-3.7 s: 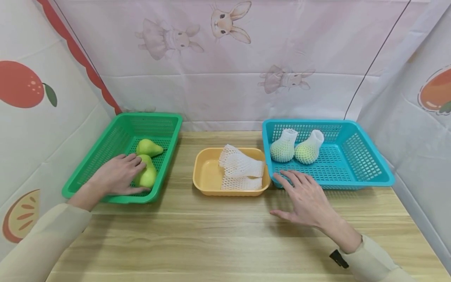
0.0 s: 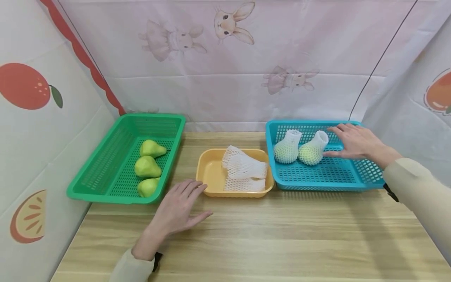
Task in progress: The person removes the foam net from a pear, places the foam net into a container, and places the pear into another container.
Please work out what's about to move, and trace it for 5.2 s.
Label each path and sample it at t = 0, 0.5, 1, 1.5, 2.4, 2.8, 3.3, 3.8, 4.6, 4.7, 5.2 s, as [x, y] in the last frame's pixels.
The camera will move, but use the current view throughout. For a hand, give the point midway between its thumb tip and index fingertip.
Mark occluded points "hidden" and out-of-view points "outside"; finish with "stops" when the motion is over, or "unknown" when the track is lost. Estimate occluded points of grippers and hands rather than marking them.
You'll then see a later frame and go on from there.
green pear: [311, 153] [311, 153] [311, 153] [307, 152] [311, 154] [315, 152] [318, 146] [319, 148] [312, 152] [311, 153] [300, 160]
white foam net: [314, 148] [314, 148] [314, 148] [308, 147] [310, 149] [314, 147] [318, 142] [320, 143] [315, 148] [315, 149] [306, 157]
right hand: [322, 142] [318, 148] [314, 151] [308, 148] [309, 153] [312, 150] [317, 146] [318, 148] [311, 155] [310, 155] [300, 161]

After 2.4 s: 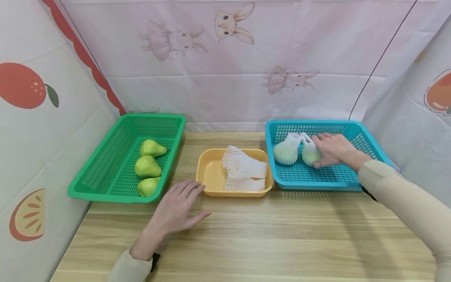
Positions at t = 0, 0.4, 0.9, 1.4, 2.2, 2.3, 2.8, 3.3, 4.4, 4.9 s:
green pear: [311, 154] [314, 152] [317, 147] [318, 148] [311, 152] [310, 153] [299, 160] [285, 173] [266, 208] [262, 217]
white foam net: [309, 150] [314, 147] [317, 142] [319, 143] [314, 148] [314, 149] [305, 157] [291, 171] [269, 206] [264, 214]
right hand: [309, 153] [312, 150] [316, 146] [318, 148] [310, 155] [309, 155] [299, 161] [284, 175] [264, 208] [259, 217]

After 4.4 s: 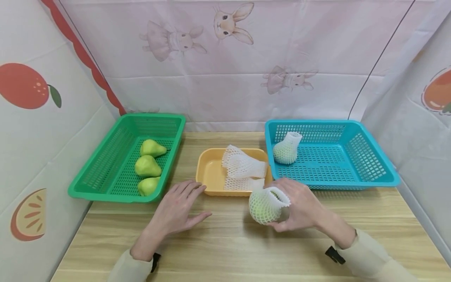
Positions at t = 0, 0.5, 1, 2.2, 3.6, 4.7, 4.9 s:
green pear: [265, 207] [261, 216] [259, 222] [258, 222] [240, 206] [236, 203] [235, 203]
white foam net: [268, 204] [263, 213] [259, 220] [259, 219] [249, 204] stops
left hand: [205, 199] [204, 200] [204, 200] [205, 202] [224, 206] [230, 203] [229, 204]
right hand: [264, 207] [259, 216] [256, 222] [257, 220] [240, 207] [239, 202] [245, 199]

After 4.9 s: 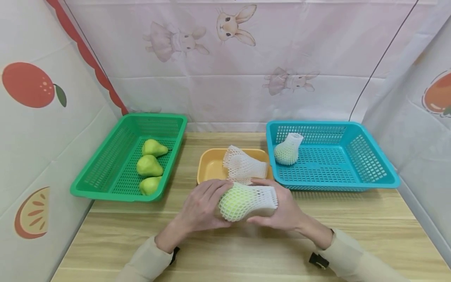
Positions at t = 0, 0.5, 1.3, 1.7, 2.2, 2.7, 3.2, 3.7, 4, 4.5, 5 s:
green pear: [236, 203] [234, 204] [238, 205] [242, 206] [245, 206] [248, 203] [249, 204] [248, 205] [247, 206] [244, 208] [242, 208]
left hand: [230, 203] [227, 205] [232, 205] [237, 206] [239, 206] [233, 202] [225, 201] [230, 205] [233, 205] stops
right hand: [246, 199] [251, 198] [241, 199] [237, 203] [236, 203] [240, 202] [243, 202] [242, 204] [241, 205] stops

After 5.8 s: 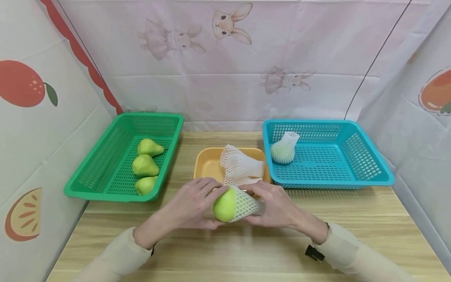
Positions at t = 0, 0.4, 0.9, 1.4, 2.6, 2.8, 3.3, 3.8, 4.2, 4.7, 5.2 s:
green pear: [230, 205] [220, 204] [204, 198] [174, 184] [125, 168] [119, 167] [113, 169] [115, 170] [120, 172] [121, 174] [122, 175]
left hand: [223, 206] [212, 204] [196, 200] [164, 184] [116, 172] [109, 170] [105, 172] [110, 174] [115, 175] stops

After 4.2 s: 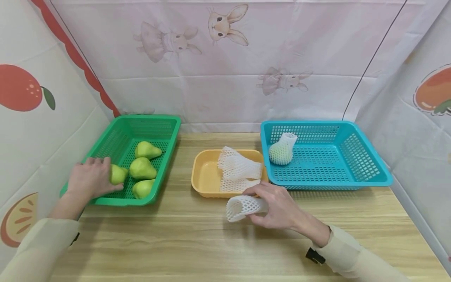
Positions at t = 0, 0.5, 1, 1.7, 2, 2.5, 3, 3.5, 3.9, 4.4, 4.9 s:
white foam net: [245, 208] [246, 208] [245, 208] [240, 201] [238, 200] [234, 196] [225, 191] [212, 187] [207, 188] [206, 181] [206, 181]
left hand: [111, 178] [112, 179] [114, 178] [126, 173] [138, 174] [160, 178] [176, 186] [186, 196] [186, 199] stops
right hand: [242, 206] [243, 206] [242, 206] [238, 198] [235, 195] [230, 192] [220, 187] [210, 183] [203, 184] [205, 175] [204, 172]

